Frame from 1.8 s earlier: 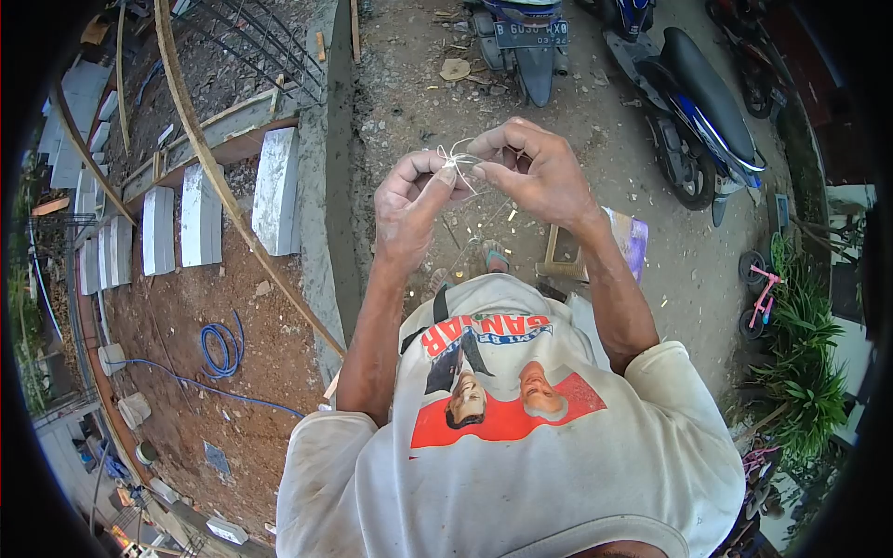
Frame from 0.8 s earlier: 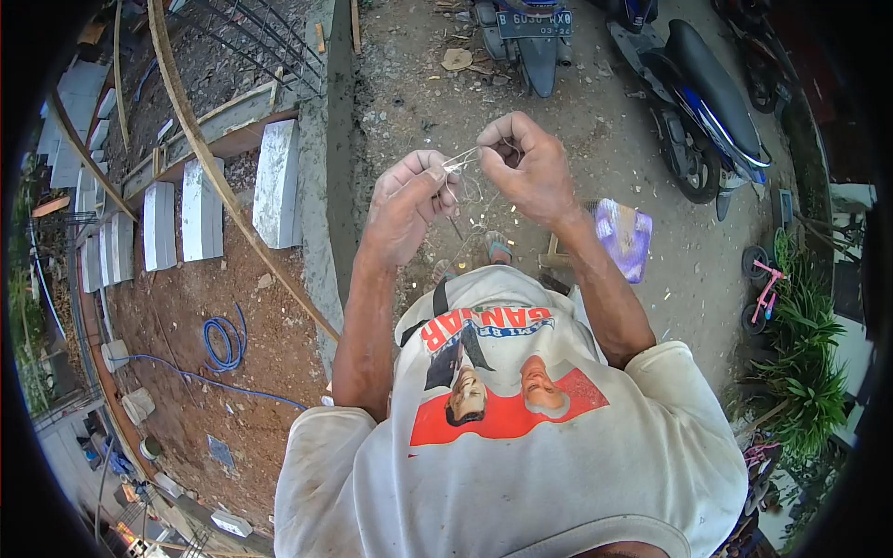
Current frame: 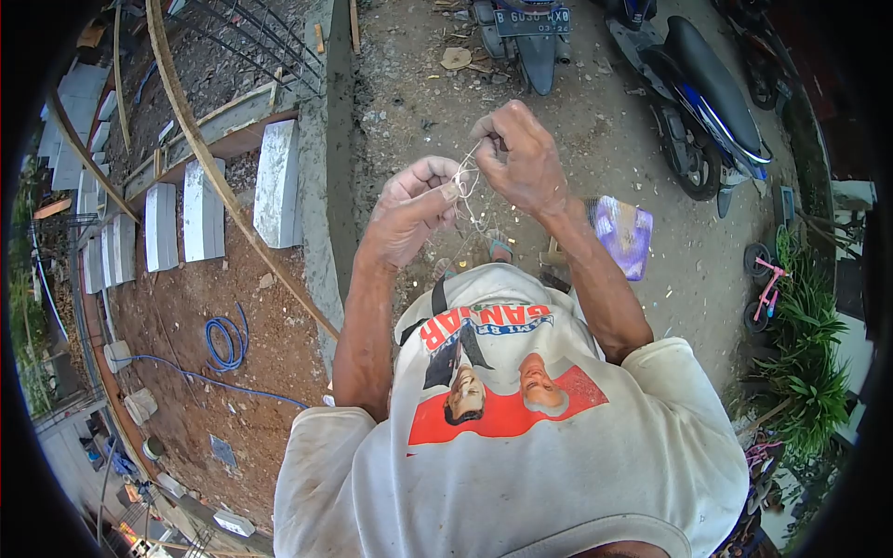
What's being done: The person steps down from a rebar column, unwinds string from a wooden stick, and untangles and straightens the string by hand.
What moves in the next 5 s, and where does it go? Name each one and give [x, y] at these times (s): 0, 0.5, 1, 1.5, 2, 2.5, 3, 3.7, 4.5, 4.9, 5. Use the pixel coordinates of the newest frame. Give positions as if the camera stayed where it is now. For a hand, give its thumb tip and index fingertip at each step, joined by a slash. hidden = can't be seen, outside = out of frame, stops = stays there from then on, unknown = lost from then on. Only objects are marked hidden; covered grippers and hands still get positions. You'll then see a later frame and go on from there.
white string: [465, 179] [472, 195] [446, 158] [420, 154] [399, 155] [408, 169] [383, 215] [484, 161] [606, 147] [615, 103] [554, 95]
left hand: [455, 189]/[463, 171] [435, 219]/[459, 193] [363, 185]/[361, 195] [366, 183]/[359, 190] [360, 120]/[393, 130] [325, 185]/[326, 200] [271, 146]/[271, 150] [232, 197]/[232, 206] [207, 194]/[210, 211] [166, 185]/[173, 189] [153, 162]/[165, 172]
right hand: [494, 139]/[487, 128] [543, 108]/[537, 103] [558, 122]/[552, 139] [516, 150]/[460, 102] [473, 191]/[448, 173] [602, 144]/[611, 160] [404, 305]/[417, 318] [836, 180]/[835, 189] [825, 173]/[823, 175] [811, 150]/[805, 143] [791, 151]/[787, 151]

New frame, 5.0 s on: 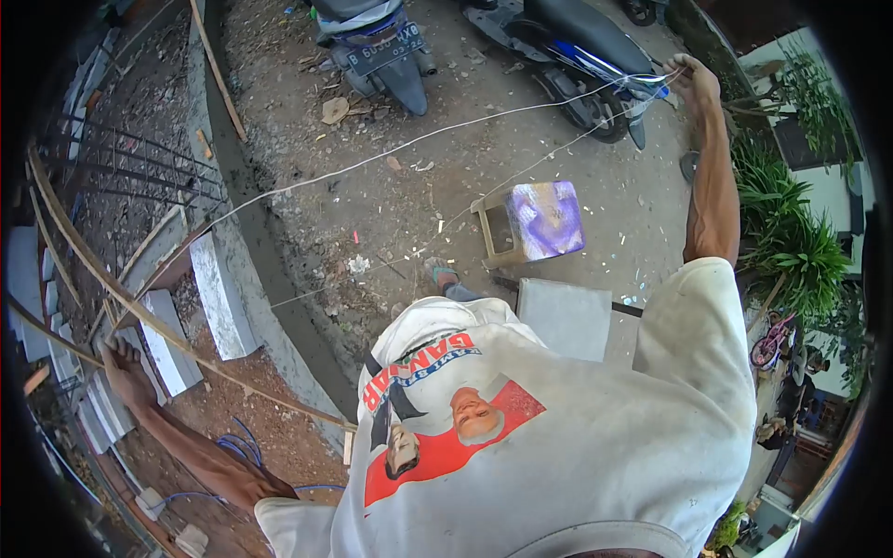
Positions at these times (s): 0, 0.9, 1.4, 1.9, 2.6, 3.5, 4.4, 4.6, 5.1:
white string: [377, 158] [323, 151] [226, 380] [242, 311] [299, 312] [414, 158] [242, 320] [227, 343] [209, 348]
left hand: [103, 343]/[116, 347] [129, 297]/[147, 301] [102, 260]/[111, 249] [112, 286]/[127, 295] [211, 268]/[229, 279] [363, 283]/[378, 284] [182, 349]/[208, 370] [157, 361]/[182, 381] [142, 401]/[161, 411]
right hand: [678, 61]/[674, 63] [617, 86]/[615, 88] [505, 112]/[499, 95] [338, 311]/[348, 323] [325, 338]/[356, 356] [479, 35]/[469, 52] outside [397, 27]/[391, 35] [280, 256]/[292, 272]

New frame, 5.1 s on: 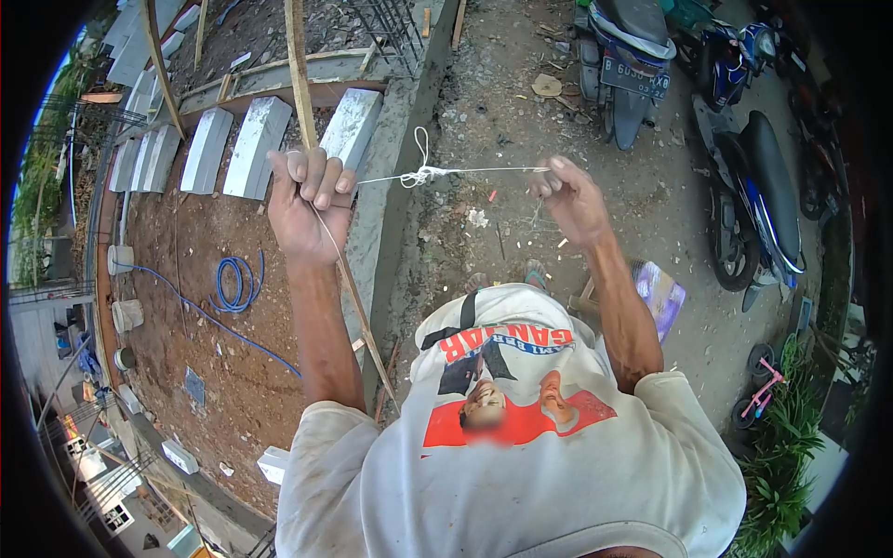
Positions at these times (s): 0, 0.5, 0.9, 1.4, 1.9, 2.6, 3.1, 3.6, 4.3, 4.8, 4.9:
white string: [423, 173] [489, 184] [411, 204] [307, 363] [381, 495] outside outside outside [354, 535] [344, 548] [345, 553]
left hand: [278, 154]/[301, 180] [343, 190]/[368, 227] [287, 241]/[314, 263] [229, 423]/[250, 424] outside outside outside outside [354, 535]/[355, 532] [356, 544]/[353, 551] [348, 550]/[343, 556]
right hand: [543, 165]/[543, 185] [578, 88]/[593, 107] [537, 91]/[536, 110] [514, 217]/[529, 221] [473, 195]/[482, 193] [403, 484]/[398, 485] outside [363, 555]/[367, 549] [340, 538]/[348, 532] [330, 549]/[331, 548] [335, 556]/[336, 555]

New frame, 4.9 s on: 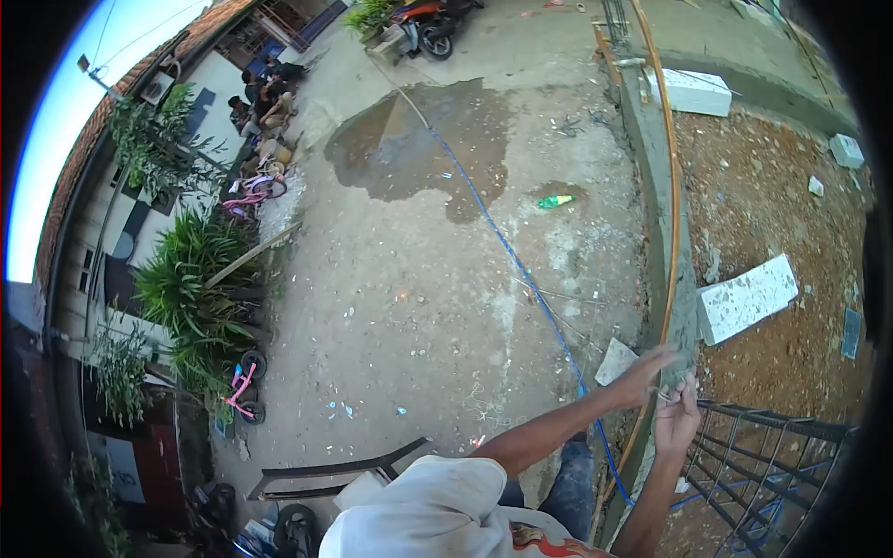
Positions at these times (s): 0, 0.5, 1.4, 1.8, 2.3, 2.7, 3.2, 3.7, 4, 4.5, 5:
white string: [667, 391] outside outside outside hidden hidden hidden hidden hidden hidden hidden
left hand: [660, 389]/[676, 357] [526, 522]/[526, 516] unknown
right hand: [689, 386]/[689, 370] outside unknown

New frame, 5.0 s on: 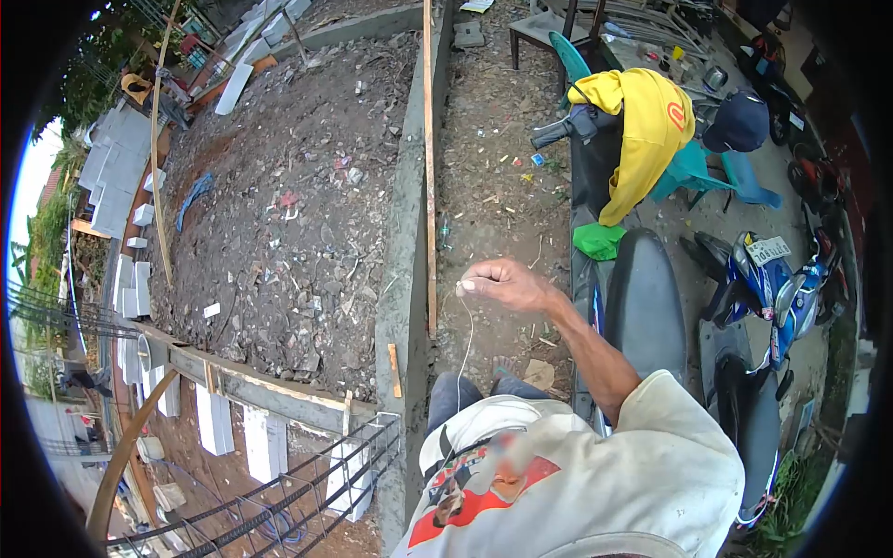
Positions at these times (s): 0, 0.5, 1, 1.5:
white string: [467, 342] [412, 258] [391, 78] [400, 25]
left hand: [405, 446]/[404, 451] [383, 275]/[391, 285] [385, 75]/[391, 84] [351, 12]/[358, 15]
right hand: [464, 289]/[461, 297] [412, 243]/[417, 247] [400, 72]/[402, 81] [446, 41]/[446, 49]

